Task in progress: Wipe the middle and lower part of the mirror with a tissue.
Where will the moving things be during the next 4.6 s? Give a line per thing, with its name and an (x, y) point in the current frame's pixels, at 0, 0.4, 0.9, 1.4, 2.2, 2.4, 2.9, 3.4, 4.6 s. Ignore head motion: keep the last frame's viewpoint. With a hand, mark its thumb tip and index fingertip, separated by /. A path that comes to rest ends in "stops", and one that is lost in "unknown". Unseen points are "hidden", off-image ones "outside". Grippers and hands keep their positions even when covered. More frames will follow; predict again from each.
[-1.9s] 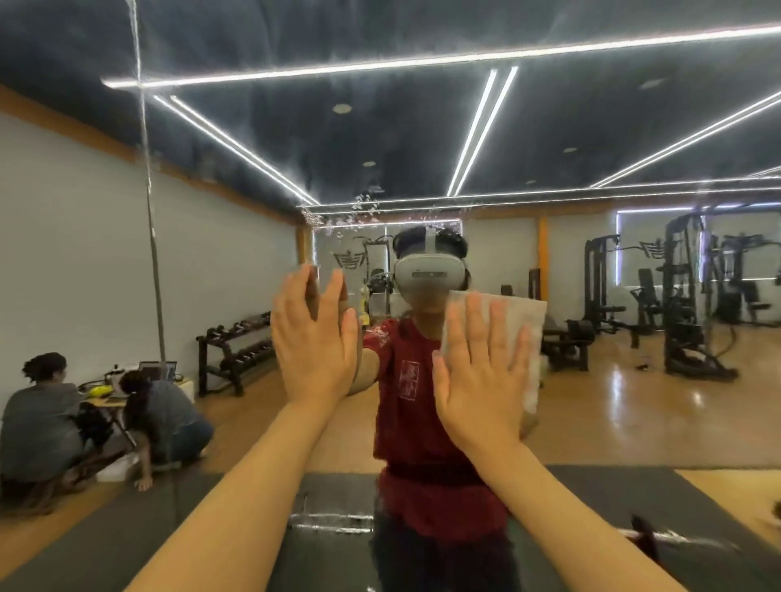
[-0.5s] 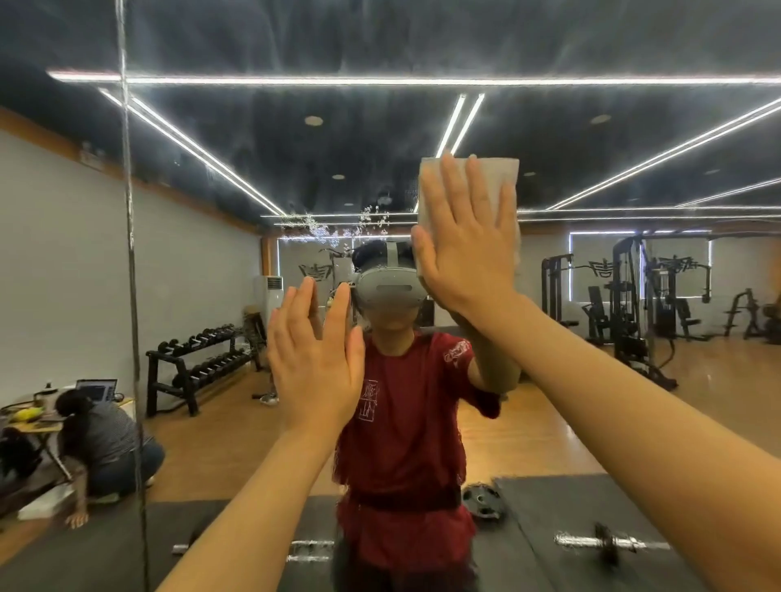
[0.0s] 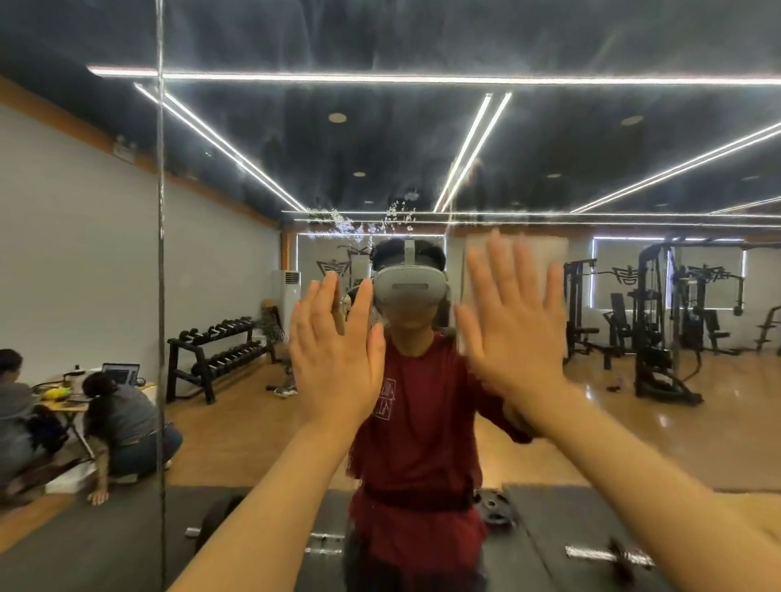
white folded tissue: (515, 295) (481, 264) (488, 232) (495, 366) (475, 249) (467, 356) (462, 257) (424, 236) (358, 239)
left hand: (373, 323)/(357, 281) (373, 324)/(358, 280) (372, 324)/(358, 282) (371, 322)/(358, 280) (362, 321)/(349, 274) (313, 282)/(292, 242) (311, 286)/(292, 243) (310, 289)/(291, 243) (233, 313)/(207, 250)
right hand: (461, 301)/(479, 242) (442, 286)/(439, 229) (444, 244)/(450, 188) (450, 378)/(457, 321) (427, 260)/(439, 200) (420, 368)/(429, 308) (409, 267)/(427, 207) (371, 248)/(386, 189) (306, 258)/(314, 201)

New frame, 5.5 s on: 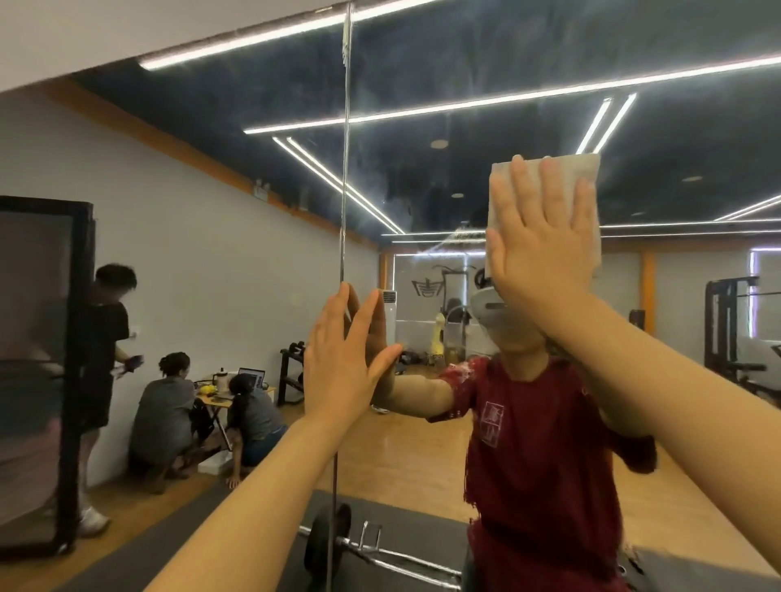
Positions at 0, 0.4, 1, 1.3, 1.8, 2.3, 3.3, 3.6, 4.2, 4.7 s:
white folded tissue: (544, 220) (451, 266) (419, 273) (425, 386) (453, 343) (440, 368) (530, 436) (529, 435) (528, 436) (411, 458)
left hand: (396, 342)/(369, 288) (370, 344)/(343, 296) (337, 346)/(325, 305) (333, 348)/(325, 307) (334, 349)/(324, 309) (337, 351)/(325, 310) (346, 402)/(339, 358) (347, 402)/(335, 355) (348, 409)/(339, 364) (346, 413)/(342, 370)
right hand: (492, 224)/(502, 172) (409, 293)/(401, 244) (375, 289)/(376, 239) (385, 403)/(375, 351) (409, 362)/(409, 307) (397, 382)/(402, 326) (483, 448)/(485, 388) (481, 448)/(483, 389) (480, 446)/(486, 389) (369, 466)/(381, 416)

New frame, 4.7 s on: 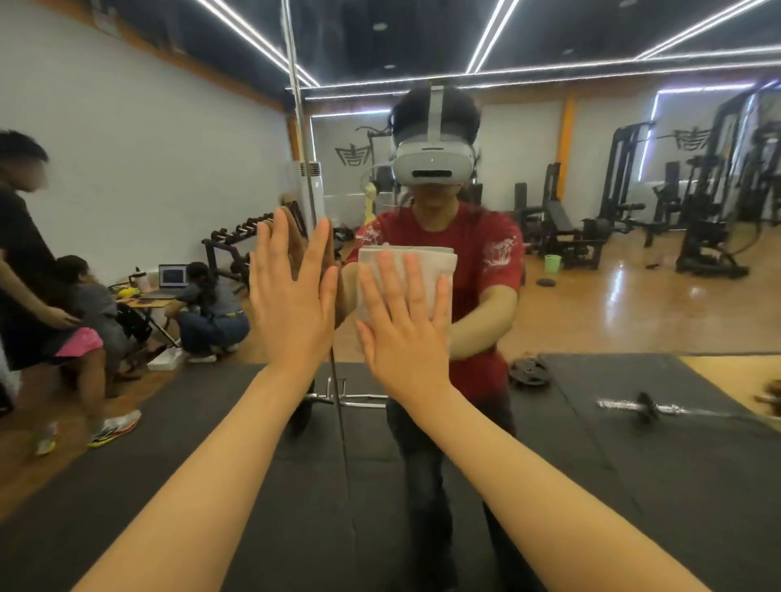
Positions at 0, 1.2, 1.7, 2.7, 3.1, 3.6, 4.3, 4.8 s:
white folded tissue: (406, 299) (448, 318) (584, 358) (414, 289) (408, 350) (513, 342) (520, 339) (562, 384)
left hand: (329, 266)/(316, 218) (330, 271)/(316, 218) (336, 271)/(316, 218) (337, 267)/(316, 218) (337, 268)/(318, 218) (336, 270)/(316, 216) (524, 350)/(532, 301) (567, 412)/(600, 364)
right hand: (363, 315)/(369, 263) (402, 329)/(419, 272) (537, 359)/(572, 308) (371, 306)/(381, 247) (374, 369)/(374, 317) (464, 348)/(490, 293) (643, 366)/(671, 321) (734, 355)/(762, 306)

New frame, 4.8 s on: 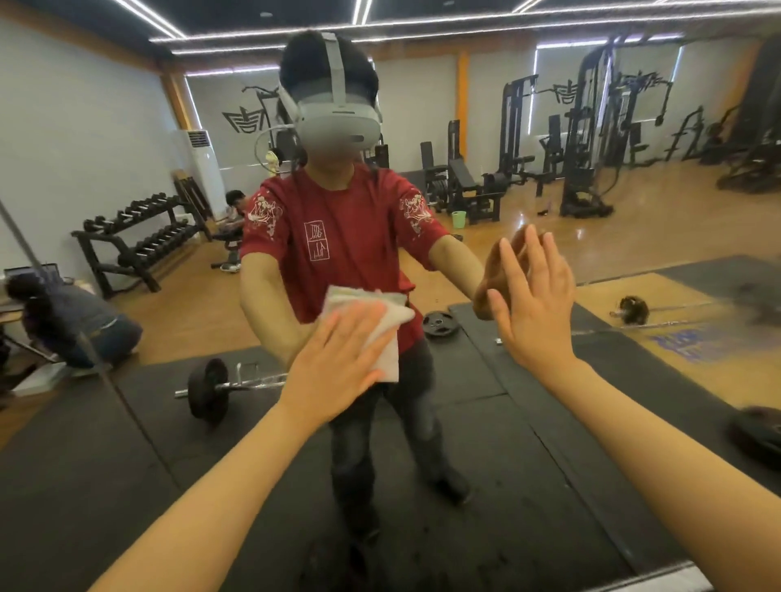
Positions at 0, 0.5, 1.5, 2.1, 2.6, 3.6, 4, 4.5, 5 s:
white folded tissue: (362, 334) (420, 334) (514, 209) (490, 325) (434, 370) (571, 202) (522, 225) (605, 204) (610, 248)
left hand: (374, 359)/(387, 309) (423, 361)/(446, 314) (538, 242)/(551, 172) (486, 351)/(517, 307) (449, 395)/(458, 351) (602, 228)/(610, 159) (548, 251)/(534, 191) (622, 232)/(637, 166) (625, 276)/(649, 220)
right hand: (493, 284)/(508, 237) (523, 295)/(538, 250) (555, 296)/(567, 255) (560, 299)/(567, 259) (563, 297)/(568, 259) (654, 277)/(673, 237) (656, 278)/(670, 238) (676, 280)/(681, 240) (677, 280)/(681, 241)

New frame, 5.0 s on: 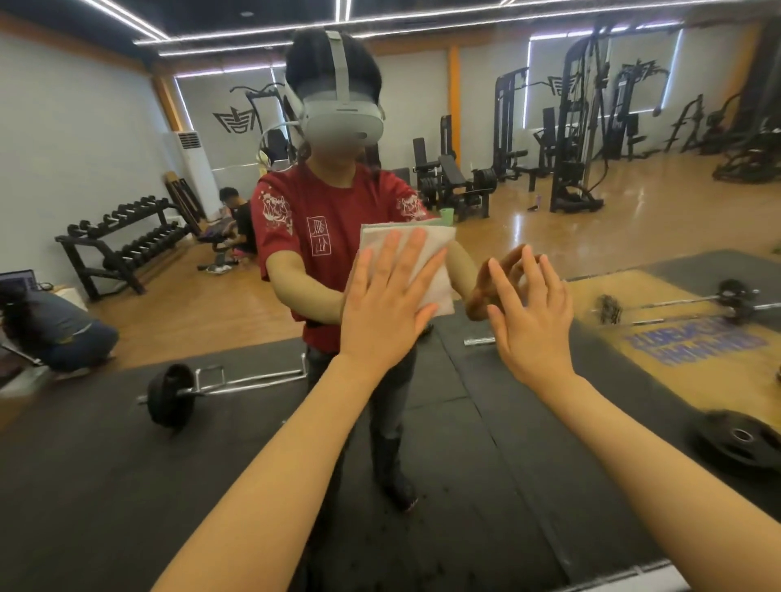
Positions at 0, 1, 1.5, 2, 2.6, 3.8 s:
white folded tissue: (406, 271) (328, 374) (454, 178) (455, 251) (456, 319) (597, 184)
left hand: (431, 300)/(435, 242) (359, 394)/(358, 347) (492, 212)/(500, 139) (474, 288)/(501, 227) (471, 347)/(495, 301) (626, 213)/(631, 152)
right hand: (492, 302)/(496, 260) (490, 306)/(494, 263) (564, 297)/(579, 248) (568, 299)/(577, 247) (568, 300)/(576, 246) (678, 232)/(701, 184)

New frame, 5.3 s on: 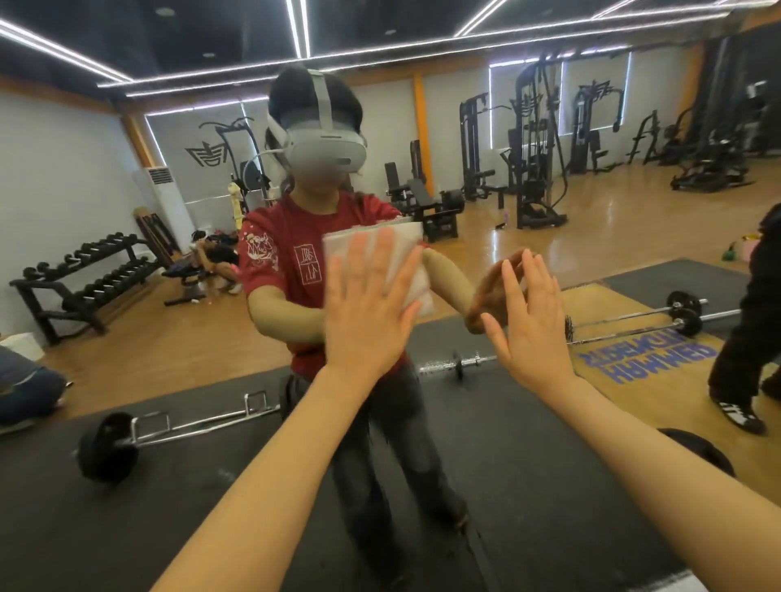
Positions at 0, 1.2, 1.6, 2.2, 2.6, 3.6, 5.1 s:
white folded tissue: (377, 273) (272, 387) (338, 379) (394, 413) (402, 336) (460, 298) (442, 341)
left hand: (418, 297)/(414, 239) (310, 404)/(297, 358) (357, 401)/(362, 358) (390, 436)/(420, 403) (419, 370)/(436, 324) (468, 327)/(497, 275) (460, 368)/(479, 320)
right hand: (485, 309)/(508, 261) (473, 315)/(511, 260) (472, 316)/(511, 260) (475, 317)/(512, 260) (492, 314)/(511, 264) (532, 330)/(541, 290) (567, 325)/(572, 283)

